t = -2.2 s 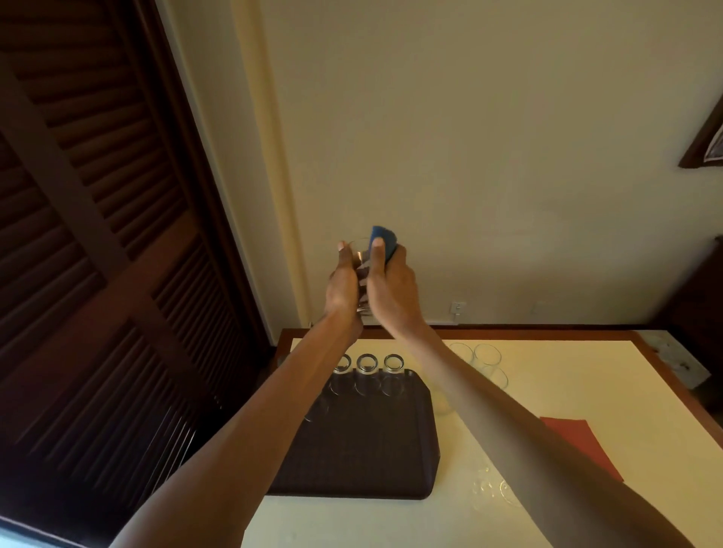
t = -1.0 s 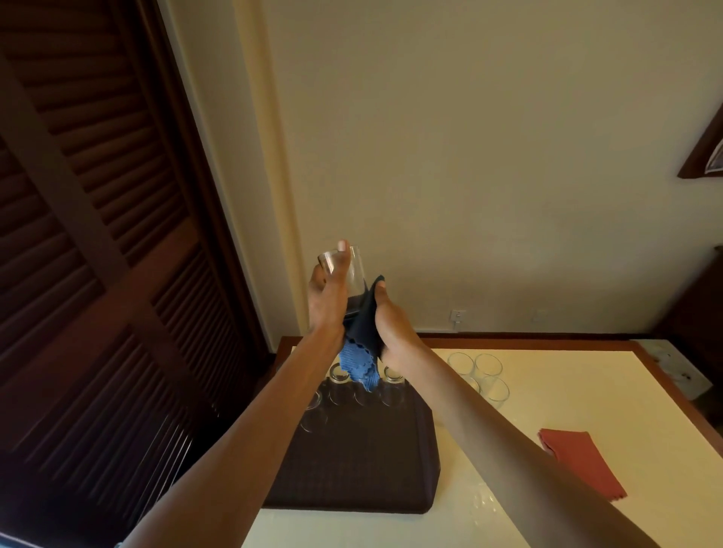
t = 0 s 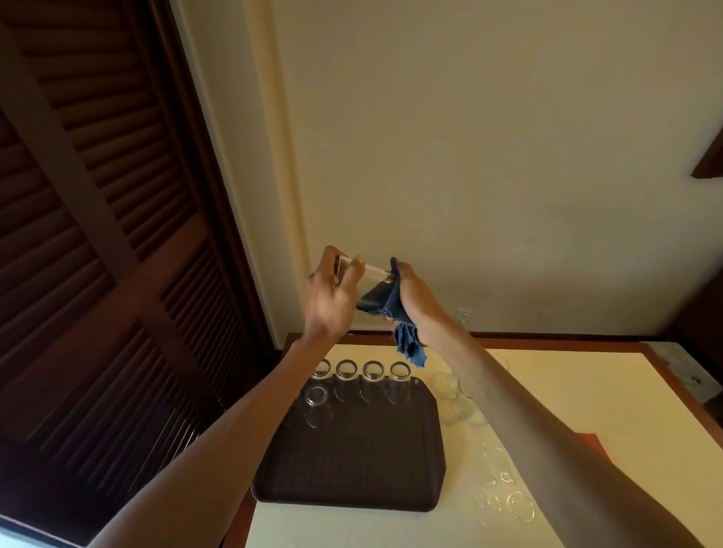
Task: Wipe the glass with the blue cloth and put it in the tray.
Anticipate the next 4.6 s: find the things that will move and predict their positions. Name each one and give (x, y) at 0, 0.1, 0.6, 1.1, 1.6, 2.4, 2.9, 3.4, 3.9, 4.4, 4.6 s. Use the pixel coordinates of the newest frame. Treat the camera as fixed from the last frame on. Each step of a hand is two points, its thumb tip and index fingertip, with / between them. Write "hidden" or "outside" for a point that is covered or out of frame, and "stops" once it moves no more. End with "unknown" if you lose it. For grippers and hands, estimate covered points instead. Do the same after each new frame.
blue cloth: (391, 305) (388, 301) (388, 304) (386, 318) (392, 352) (413, 356) (413, 415) (400, 425) (390, 405) (369, 386) (367, 377)
clear drinking glass: (361, 284) (369, 283) (365, 284) (364, 297) (368, 310) (363, 322) (358, 403) (359, 437) (354, 442) stops
left hand: (360, 258)/(350, 273) (356, 255)/(357, 277) (350, 259)/(353, 277) (356, 267)/(355, 288) (375, 290)/(355, 293) (366, 305)/(344, 300) (373, 415)/(359, 394) (367, 451)/(360, 420) (370, 367)/(367, 380) (359, 354)/(351, 356) (357, 355)/(344, 334)
right hand: (396, 264)/(381, 294) (400, 258)/(384, 286) (392, 258)/(385, 293) (397, 275)/(380, 307) (393, 300)/(381, 328) (413, 313)/(408, 332) (412, 380)/(411, 392) (389, 409)/(394, 407) (393, 390)/(397, 389) (392, 393)/(389, 384) (385, 378)/(393, 359)

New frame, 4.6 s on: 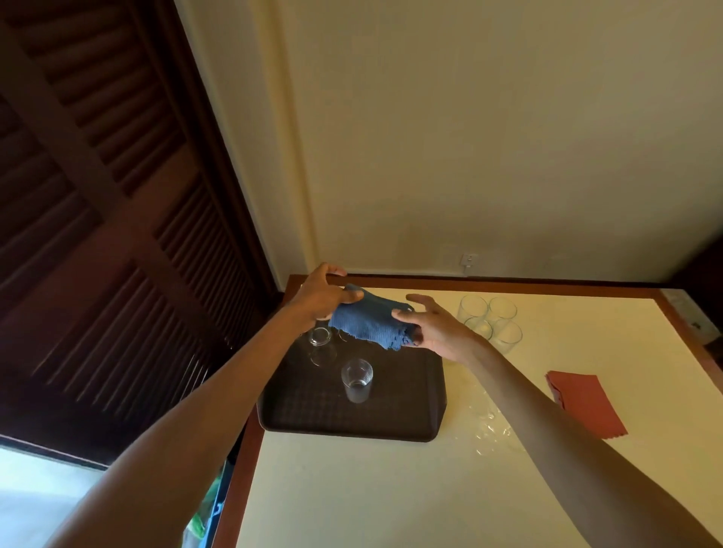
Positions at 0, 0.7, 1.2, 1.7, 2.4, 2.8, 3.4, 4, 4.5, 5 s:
blue cloth: (372, 319) (377, 323) (378, 333) (380, 340) (391, 345) (380, 367) (398, 348) (417, 302) (399, 282) (392, 273)
clear drinking glass: (357, 381) (357, 381) (357, 381) (357, 381) (357, 381) (354, 378) (369, 340) (379, 290) (394, 274) (388, 268)
left hand: (362, 297)/(347, 275) (357, 323)/(354, 311) (366, 314)/(368, 311) (367, 314)/(370, 309) (361, 355)/(353, 337) (369, 402)/(360, 364) (374, 365)/(379, 326) (384, 261)/(385, 272) (378, 236)/(384, 263) (367, 245)/(372, 260)
right hand: (390, 320)/(399, 301) (388, 327)/(392, 326) (386, 345)/(390, 343) (380, 334)/(379, 339) (390, 349)/(390, 353) (376, 356)/(380, 375) (379, 339)/(389, 355) (401, 292)/(403, 301) (384, 265)/(419, 287) (405, 270)/(408, 273)

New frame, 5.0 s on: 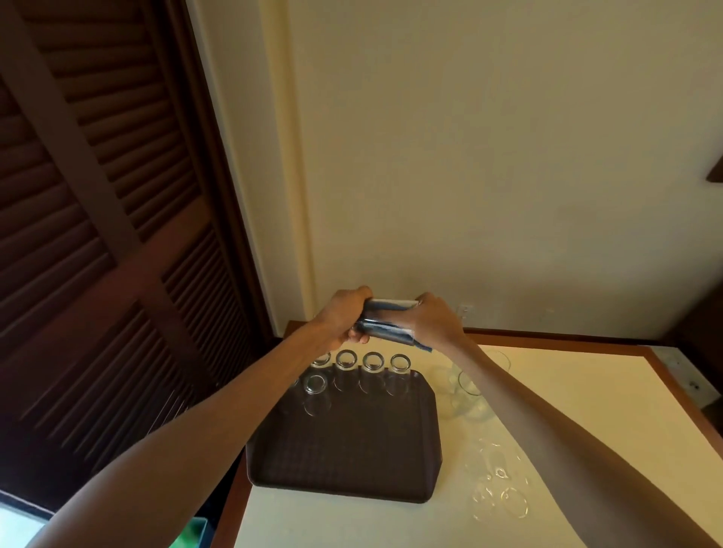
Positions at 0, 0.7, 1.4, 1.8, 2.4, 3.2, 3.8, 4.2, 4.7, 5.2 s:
blue cloth: (389, 324) (382, 316) (380, 309) (383, 315) (380, 315) (380, 323) (381, 313) (375, 306) (390, 323) (377, 308)
clear drinking glass: (385, 320) (383, 315) (379, 309) (380, 307) (378, 305) (376, 303) (377, 306) (373, 305) (384, 301) (374, 298)
left hand: (366, 298)/(370, 312) (364, 291)/(369, 307) (366, 283)/(370, 305) (369, 269)/(371, 293) (357, 280)/(362, 300) (364, 275)/(369, 286) (369, 272)/(371, 289) (369, 269)/(378, 288) (375, 261)/(378, 279) (365, 260)/(367, 281)
right hand: (401, 322)/(404, 325) (399, 322)/(403, 312) (405, 305)/(404, 289) (371, 305)/(390, 326) (374, 305)/(390, 323) (366, 303)/(375, 333) (382, 308)/(393, 309) (396, 299)/(400, 295) (372, 301)/(388, 336) (363, 286)/(372, 306)

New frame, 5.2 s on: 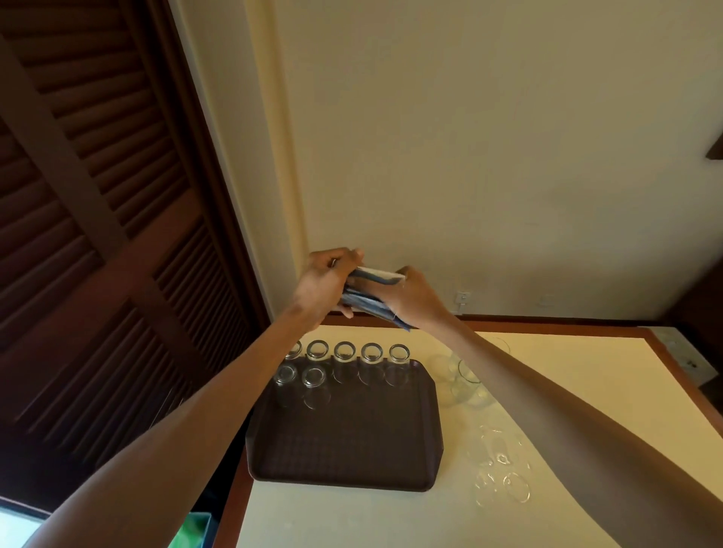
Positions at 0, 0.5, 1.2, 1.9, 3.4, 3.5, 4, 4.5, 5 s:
blue cloth: (373, 299) (367, 300) (364, 300) (392, 365) (417, 421) (422, 420) (513, 392) (548, 389) (529, 375)
clear drinking glass: (369, 289) (366, 301) (362, 302) (339, 317) (345, 383) stops
clear drinking glass: (467, 380) (467, 380) (467, 380) (467, 380) (467, 380) (467, 380) (467, 380) (472, 375) (472, 347)
left hand: (358, 250)/(362, 272) (362, 265)/(367, 286) (357, 267)/(360, 287) (333, 281)/(333, 297) (358, 391)/(343, 364) (360, 387)/(344, 360) (450, 369)/(443, 354) (469, 383)/(478, 353) (491, 372)/(476, 336)
right hand: (357, 277)/(367, 297) (396, 287)/(401, 294) (374, 286)/(396, 296) (371, 339)/(372, 350) (418, 388)/(416, 402) (425, 388)/(420, 403) (512, 364)/(504, 379) (557, 360)/(546, 368) (537, 350)/(528, 362)

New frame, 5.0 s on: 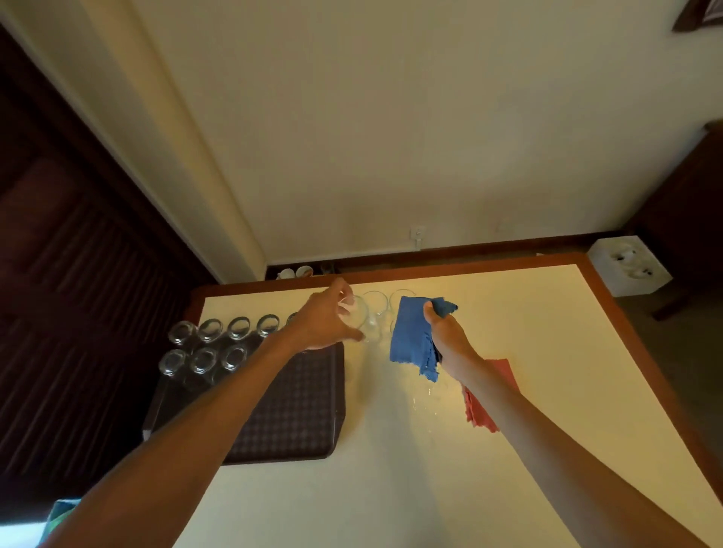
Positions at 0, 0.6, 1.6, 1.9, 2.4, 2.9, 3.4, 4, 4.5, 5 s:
blue cloth: (415, 333) (320, 338) (105, 325) (126, 288) (164, 278) (149, 261) (135, 229) (139, 304) (145, 253) (101, 232)
clear drinking glass: (349, 313) (278, 303) (131, 278) (115, 284) (115, 260) (117, 275) (124, 258) (114, 253) (116, 264) (96, 253)
left hand: (365, 340)/(352, 301) (285, 319)/(262, 276) (94, 256)/(158, 256) (117, 254)/(172, 250) (90, 221)/(147, 238) (63, 216)/(155, 232) (95, 222)/(156, 231) (70, 208)/(135, 238) (51, 213)/(151, 226) (69, 207)/(153, 226)
right hand: (422, 305)/(416, 319) (332, 289)/(326, 305) (70, 335)/(135, 270) (119, 291)/(137, 233) (160, 243)/(163, 270) (146, 207)/(136, 249) (106, 223)/(142, 233) (124, 262)/(142, 287) (131, 198)/(136, 236) (71, 231)/(117, 228)

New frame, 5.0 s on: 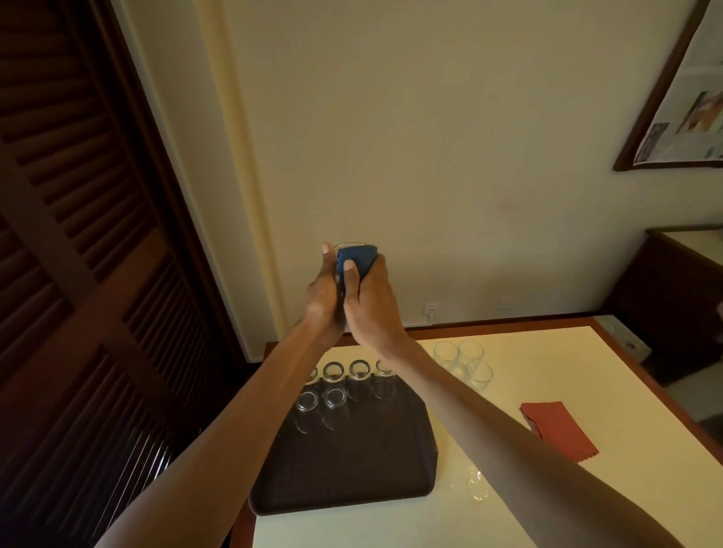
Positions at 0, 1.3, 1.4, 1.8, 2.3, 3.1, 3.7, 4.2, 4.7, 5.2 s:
blue cloth: (357, 263) (351, 314) (351, 287) (361, 287) (362, 274) (362, 286) (365, 285) (358, 259) (350, 316) (358, 304)
clear drinking glass: (348, 277) (349, 269) (352, 267) (358, 264) (351, 263) (356, 270) (348, 283) (348, 278) (341, 270) (345, 262)
left hand: (330, 248)/(361, 266) (344, 238)/(344, 265) (336, 254)/(354, 269) (341, 244)/(359, 254) (331, 236)/(352, 245) (339, 242)/(370, 258) (323, 258)/(363, 265) (330, 254)/(361, 259) (333, 232)/(343, 261) (345, 222)/(337, 249)
right hand: (350, 259)/(357, 263) (359, 268)/(343, 295) (346, 270)/(350, 279) (379, 239)/(346, 274) (369, 230)/(359, 258) (373, 237)/(352, 278) (370, 239)/(353, 275) (345, 253)/(357, 259) (355, 264)/(344, 293) (369, 249)/(346, 292)

